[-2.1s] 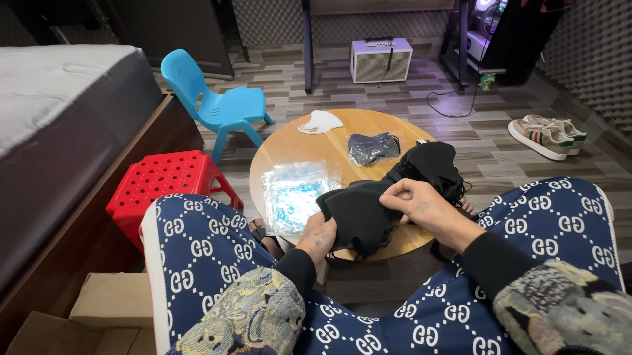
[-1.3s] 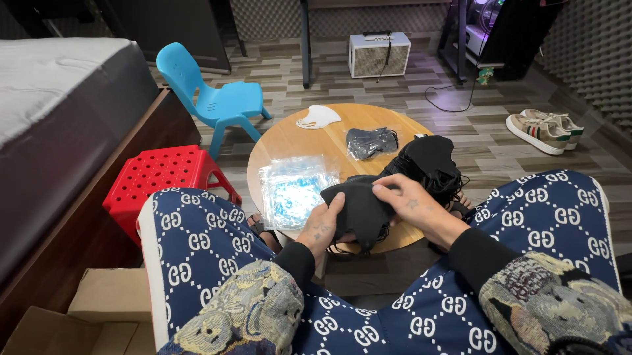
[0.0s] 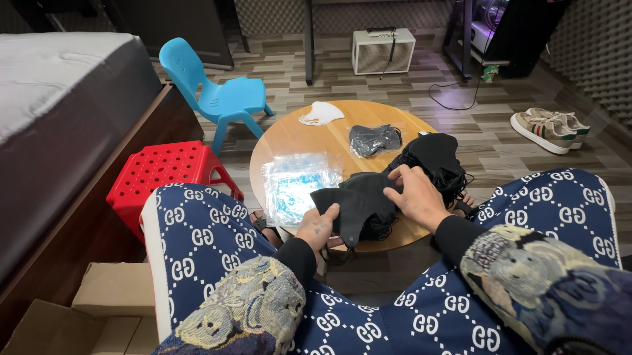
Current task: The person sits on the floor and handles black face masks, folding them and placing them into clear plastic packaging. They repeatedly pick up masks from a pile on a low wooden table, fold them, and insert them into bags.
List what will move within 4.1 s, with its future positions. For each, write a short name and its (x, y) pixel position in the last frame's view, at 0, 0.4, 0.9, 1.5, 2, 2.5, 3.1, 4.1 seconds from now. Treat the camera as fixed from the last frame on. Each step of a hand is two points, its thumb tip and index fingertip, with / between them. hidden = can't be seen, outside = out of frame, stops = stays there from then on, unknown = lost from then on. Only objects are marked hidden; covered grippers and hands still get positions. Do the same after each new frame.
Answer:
stack of black face masks: (348, 210) (351, 211) (346, 204) (353, 212) (357, 209) (361, 210) (365, 210) (345, 208)
black face mask: hidden (381, 187) (389, 187) (360, 203) hidden hidden hidden hidden
left hand: (339, 200)/(336, 211) (342, 203)/(335, 213) (337, 193)/(333, 204) (352, 192)/(349, 199) (352, 191)/(352, 202) (350, 184)/(351, 201) (332, 178)/(343, 176) (334, 199)/(333, 211)
right hand: (388, 192)/(391, 180) (392, 200)/(402, 177) (411, 172)/(410, 168) (385, 200)/(384, 199) (382, 193)/(386, 194) (374, 185)/(375, 188) (381, 194)/(371, 199) (385, 193)/(382, 190)

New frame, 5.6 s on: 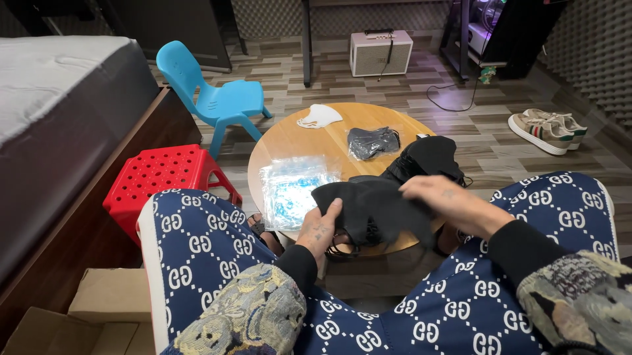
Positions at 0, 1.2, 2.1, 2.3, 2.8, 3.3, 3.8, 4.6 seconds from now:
stack of black face masks: (345, 207) (361, 212) (365, 213) (365, 212) (350, 211) (345, 213) (345, 213) (341, 205)
black face mask: hidden hidden hidden hidden hidden (372, 190) (379, 194) (389, 212)
left hand: (340, 198)/(340, 211) (347, 185)/(350, 202) (334, 182)/(342, 179) (338, 180)/(349, 185) (344, 206)/(340, 216) (335, 208)/(330, 217) (338, 208)/(332, 219) (342, 197)/(341, 208)
right hand: (403, 189)/(397, 195) (376, 192)/(379, 187) (378, 189)/(368, 200) (377, 186)/(368, 197) (375, 187)/(374, 191) (384, 205)/(384, 201) (397, 200)/(402, 184) (406, 190)/(400, 194)

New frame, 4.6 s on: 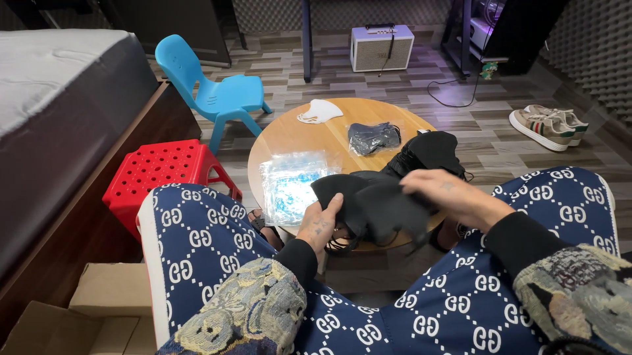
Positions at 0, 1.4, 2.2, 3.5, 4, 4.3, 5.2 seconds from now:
stack of black face masks: (341, 200) (368, 206) (365, 208) (347, 208) (342, 201) (347, 212) (362, 208)
black face mask: hidden hidden hidden (381, 187) (412, 193) (358, 207) hidden
left hand: (342, 192)/(341, 203) (336, 175)/(342, 174) (356, 181)/(360, 194) (339, 200)/(333, 210) (333, 192)/(332, 204) (354, 194)/(350, 202) (354, 187)/(359, 204)
right hand: (406, 185)/(400, 190) (385, 187)/(377, 196) (376, 183)/(369, 197) (399, 186)/(406, 179) (429, 173)/(427, 174) (379, 198)/(375, 197) (376, 188)/(377, 183)

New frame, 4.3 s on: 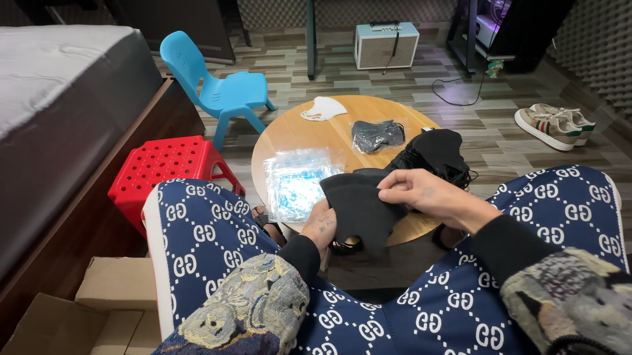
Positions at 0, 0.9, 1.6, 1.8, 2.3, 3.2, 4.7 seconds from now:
stack of black face masks: (351, 209) (365, 205) (367, 202) (367, 203) (365, 208) (354, 206) (362, 207)
black face mask: hidden hidden hidden hidden hidden (384, 184) (366, 199)
left hand: (358, 191)/(353, 199) (358, 183)/(362, 200) (335, 171)/(344, 165) (336, 170)/(345, 165) (361, 198)/(361, 209) (344, 196)/(339, 205) (347, 173)/(352, 192)
right hand: (382, 195)/(379, 194) (379, 185)/(381, 180) (383, 183)/(370, 187) (383, 184)/(369, 189) (375, 179)/(370, 189) (402, 193)/(412, 178) (385, 193)/(389, 191)

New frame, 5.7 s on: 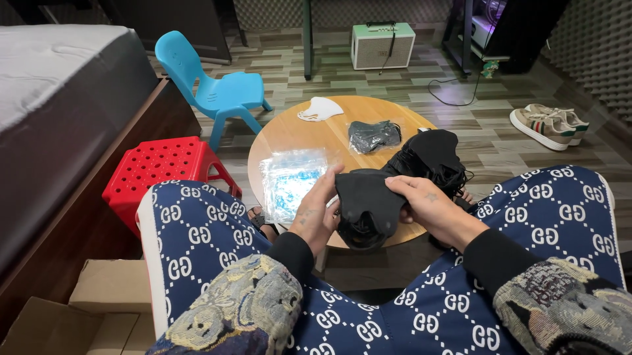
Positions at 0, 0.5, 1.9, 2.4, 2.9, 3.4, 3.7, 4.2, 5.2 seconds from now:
stack of black face masks: (367, 205) (365, 207) (351, 209) (347, 200) (354, 211) (362, 207) (364, 205) (370, 206) (347, 205)
black face mask: hidden hidden (379, 184) (408, 175) (362, 200) hidden hidden hidden hidden
left hand: (332, 167)/(343, 165) (322, 168)/(344, 168) (342, 203)/(333, 209) (343, 191)/(336, 200) (355, 188)/(352, 195) (345, 164)/(353, 189) (356, 183)/(356, 196) (336, 173)/(345, 169) (343, 198)/(336, 206)
right hand: (387, 183)/(377, 188) (384, 182)/(373, 190) (395, 195)/(405, 178) (432, 160)/(431, 156) (383, 185)/(387, 181) (381, 185)/(384, 182) (377, 180)/(379, 177) (384, 182)/(373, 188) (383, 187)/(385, 179)

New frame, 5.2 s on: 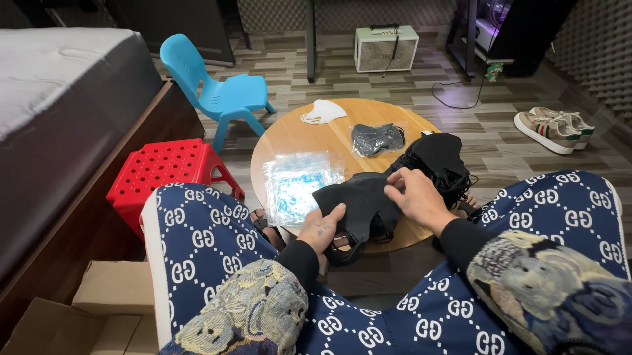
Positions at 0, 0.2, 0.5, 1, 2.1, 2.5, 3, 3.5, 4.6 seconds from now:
stack of black face masks: (351, 208) (354, 208) (353, 208) (349, 204) (367, 210) (371, 208) (370, 211) (370, 209) (352, 209)
black face mask: hidden (377, 183) (380, 186) (404, 185) (370, 205) hidden hidden hidden hidden
left hand: (347, 200)/(339, 209) (346, 201)/(339, 209) (347, 203)/(340, 210) (347, 196)/(337, 204) (369, 174)/(365, 195) (358, 177)/(363, 190) (338, 175)/(348, 172) (347, 173)/(359, 185) (341, 199)/(333, 207)
right hand: (386, 190)/(388, 181) (389, 204)/(397, 180) (395, 204)/(404, 182) (429, 169)/(426, 165) (386, 193)/(391, 187) (385, 185)/(381, 192) (386, 188)/(377, 196) (382, 185)/(373, 194) (397, 204)/(408, 184)

